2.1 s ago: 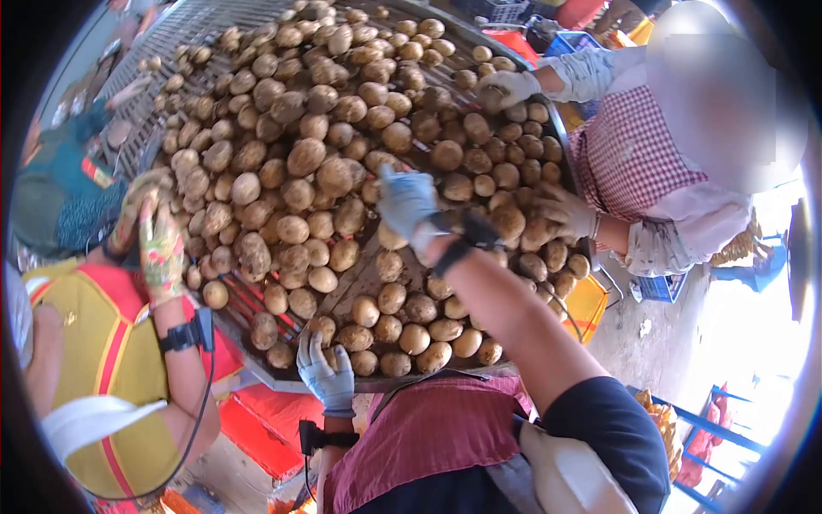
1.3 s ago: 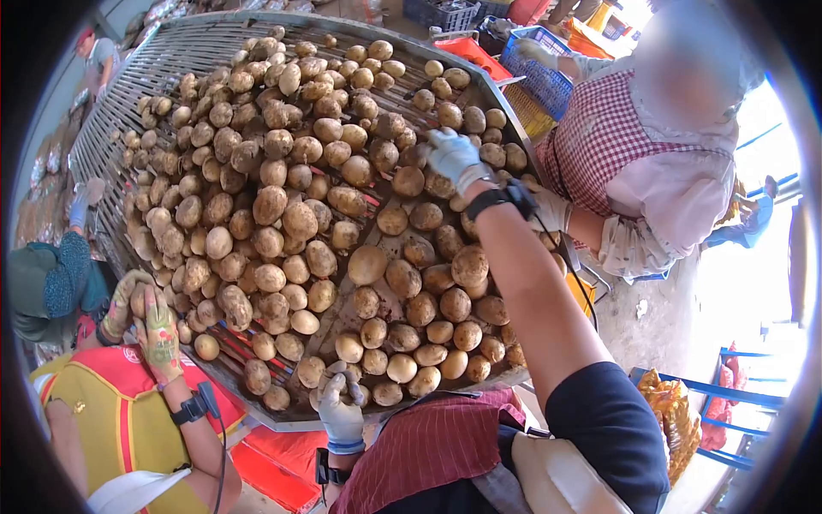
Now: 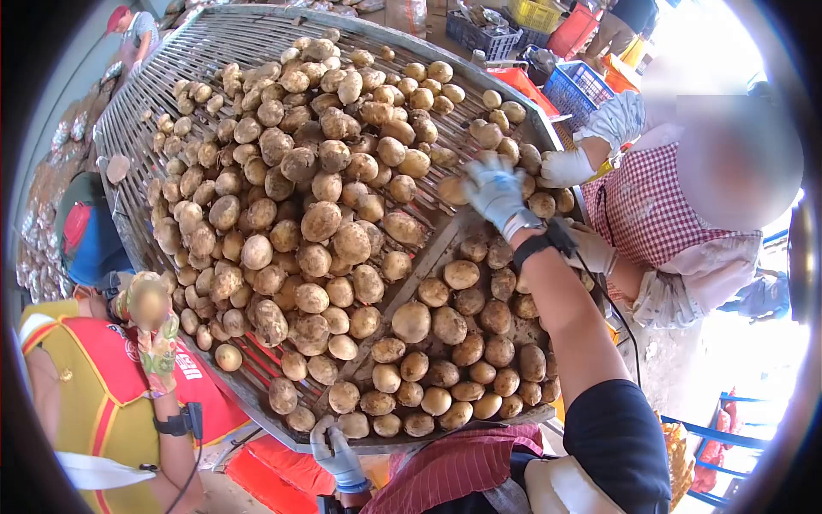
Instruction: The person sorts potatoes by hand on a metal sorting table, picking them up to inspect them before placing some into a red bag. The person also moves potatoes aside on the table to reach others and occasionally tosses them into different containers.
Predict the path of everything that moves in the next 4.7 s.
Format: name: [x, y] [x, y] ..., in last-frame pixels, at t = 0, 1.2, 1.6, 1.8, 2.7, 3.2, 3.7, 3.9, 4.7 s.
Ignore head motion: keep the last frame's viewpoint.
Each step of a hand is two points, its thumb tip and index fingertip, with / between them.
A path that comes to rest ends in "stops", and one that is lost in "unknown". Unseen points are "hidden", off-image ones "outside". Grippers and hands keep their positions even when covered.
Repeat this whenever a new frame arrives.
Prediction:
handful of small potatoes: hidden [354, 405] [355, 417] [321, 431] hidden hidden [342, 448] [348, 441] [337, 446]
left hand: [332, 429]/[329, 420] [329, 387]/[348, 383] [335, 400]/[353, 390] [299, 420]/[310, 405] [284, 407]/[264, 399] [290, 415]/[274, 404] [328, 443]/[326, 426] [327, 435]/[325, 411] [306, 438]/[325, 418]
right hand: [465, 187]/[474, 169] [397, 217]/[399, 210] [390, 200]/[389, 198] [423, 211]/[420, 202] [360, 353]/[365, 332] [387, 313]/[391, 290] [343, 347]/[354, 332] [334, 416]/[323, 403] [324, 307]/[315, 289]

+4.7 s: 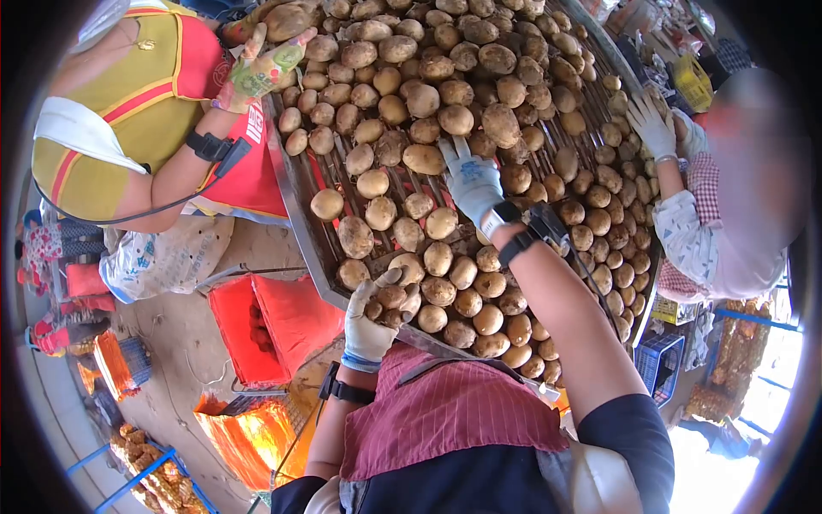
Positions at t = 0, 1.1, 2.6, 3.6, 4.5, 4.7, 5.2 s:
handful of small potatoes: [388, 306] [358, 301] [322, 369] hidden hidden hidden hidden
left hand: [361, 281]/[392, 270] [318, 295]/[353, 266] [284, 372]/[303, 347] [151, 358]/[160, 331] [339, 195]/[326, 174] [364, 199]/[340, 171] [368, 258]/[363, 240]
right hand: [448, 171]/[448, 151] [372, 139]/[372, 122] [306, 313]/[301, 320] [313, 337]/[308, 318] [457, 215]/[464, 183] [399, 213]/[393, 181] [576, 210]/[591, 196]

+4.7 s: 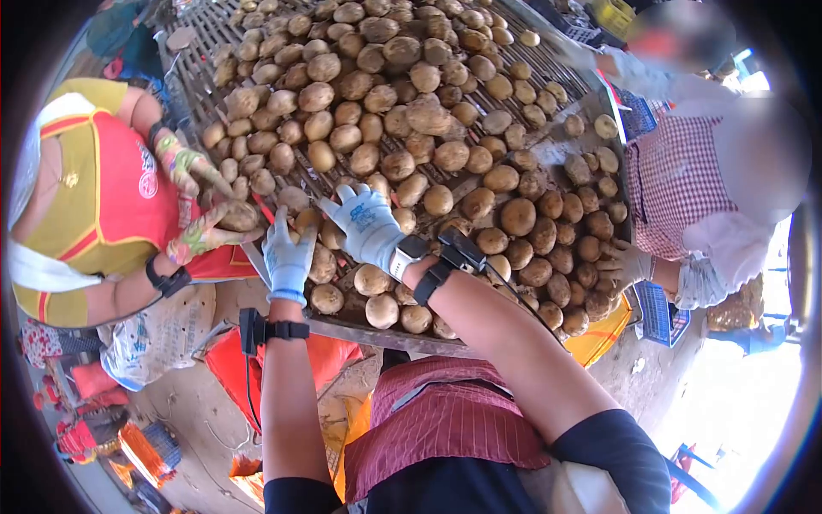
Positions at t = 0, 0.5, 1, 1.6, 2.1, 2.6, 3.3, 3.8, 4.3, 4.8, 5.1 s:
left hand: [314, 227]/[284, 207] [333, 284]/[322, 268] [329, 283]/[324, 279] [329, 282]/[323, 278] [329, 283]/[323, 279] [332, 283]/[325, 280] [330, 279]/[325, 277] [330, 281]/[324, 279] [361, 284]/[344, 271] [334, 284]/[329, 279] [334, 281]/[328, 278]
right hand: [349, 231]/[333, 202] [528, 172]/[540, 154] [494, 186]/[495, 163] [577, 266]/[588, 250] [502, 224]/[513, 201] [521, 206]/[529, 191] [505, 239]/[526, 218] [559, 275]/[580, 266] [463, 316]/[466, 264] [519, 218]/[533, 201] [373, 239]/[362, 207]

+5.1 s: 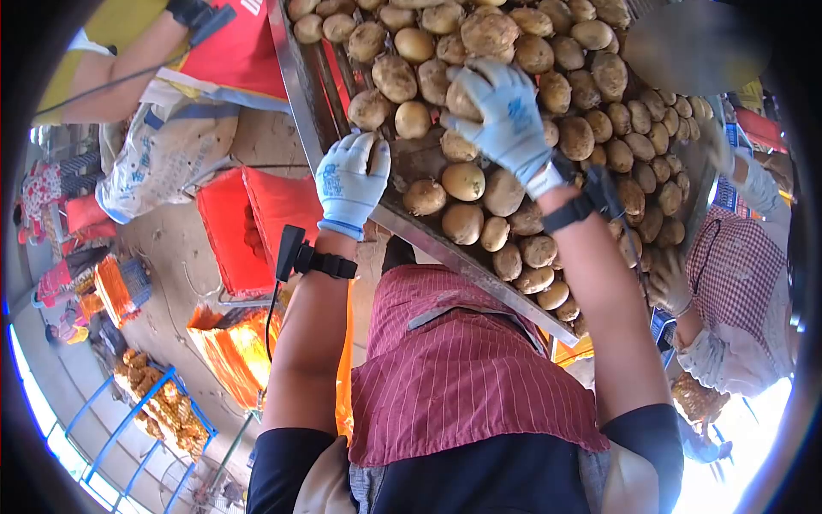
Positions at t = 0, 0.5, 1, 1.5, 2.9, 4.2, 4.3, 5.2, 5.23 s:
small tan potato: hidden hidden hidden hidden [362, 101] [405, 172] [396, 161] hidden hidden
left hand: [382, 144]/[374, 138] [383, 147]/[374, 142] [380, 148]/[372, 143] [383, 148]/[377, 143] [315, 34]/[307, 9] [407, 195]/[408, 147] [404, 183]/[401, 141] [217, 236]/[219, 231] [221, 233]/[221, 227]
right hand: [452, 115]/[458, 73] [622, 113]/[643, 111] [617, 236]/[637, 228] [516, 102]/[527, 70] [382, 3]/outside [477, 222]/[471, 199] [452, 214]/[443, 176] [612, 291]/[621, 291] [622, 289]/[629, 290]

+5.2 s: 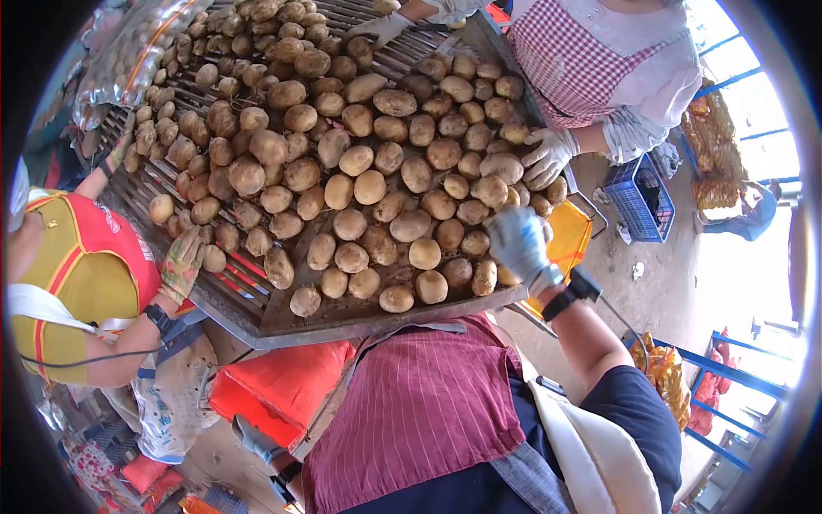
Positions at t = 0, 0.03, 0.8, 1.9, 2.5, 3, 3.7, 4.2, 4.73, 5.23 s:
large muddy potato: hidden hidden hidden [399, 115] [425, 110] [360, 223] [329, 257] [302, 285] [274, 307] [276, 299]
left hand: [237, 414]/[237, 411] [238, 411]/[236, 408] [375, 304]/[352, 284] [296, 298]/[291, 296] [298, 287]/[297, 282] [319, 248]/[339, 233] [333, 284]/[291, 245] [326, 306]/[275, 281] [295, 322]/[256, 303] [296, 305]/[254, 305]
right hand: [489, 234]/[497, 226] [498, 224]/[506, 217] [438, 281]/[435, 254] [421, 164]/[424, 152] [422, 91]/[433, 83] [358, 184]/[347, 187] [369, 248]/[352, 215] [397, 256]/[384, 217] [423, 169]/[423, 162] [316, 238]/[301, 225]

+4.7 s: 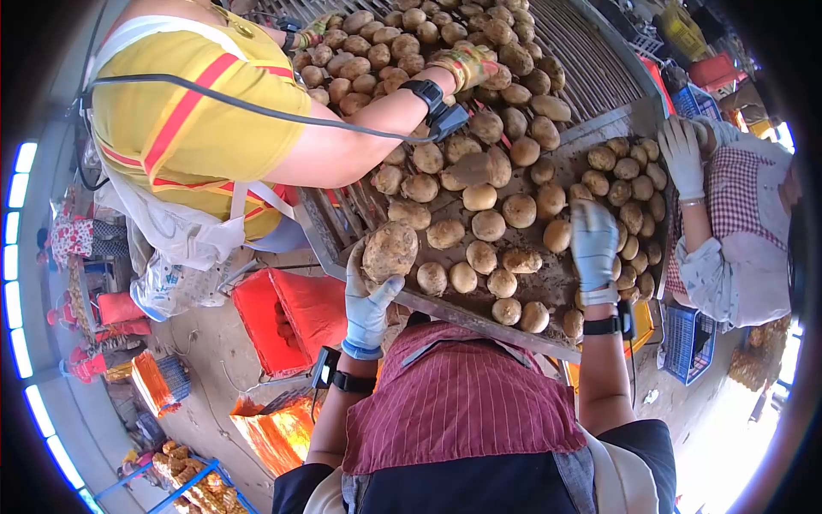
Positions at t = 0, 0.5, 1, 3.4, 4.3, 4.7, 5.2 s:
left hand: [400, 277]/[366, 237] [395, 259]/[355, 236] [457, 266]/[443, 232] [367, 237]/[347, 222] [389, 247]/[371, 230] [356, 230]/[347, 215] [365, 233]/[358, 225]
right hand: [571, 213]/[573, 207] [454, 214]/[448, 194] [538, 220]/[523, 211] [287, 276]/[290, 269] [414, 140]/[423, 127] [369, 171]/[375, 147] [364, 84]/[371, 72]

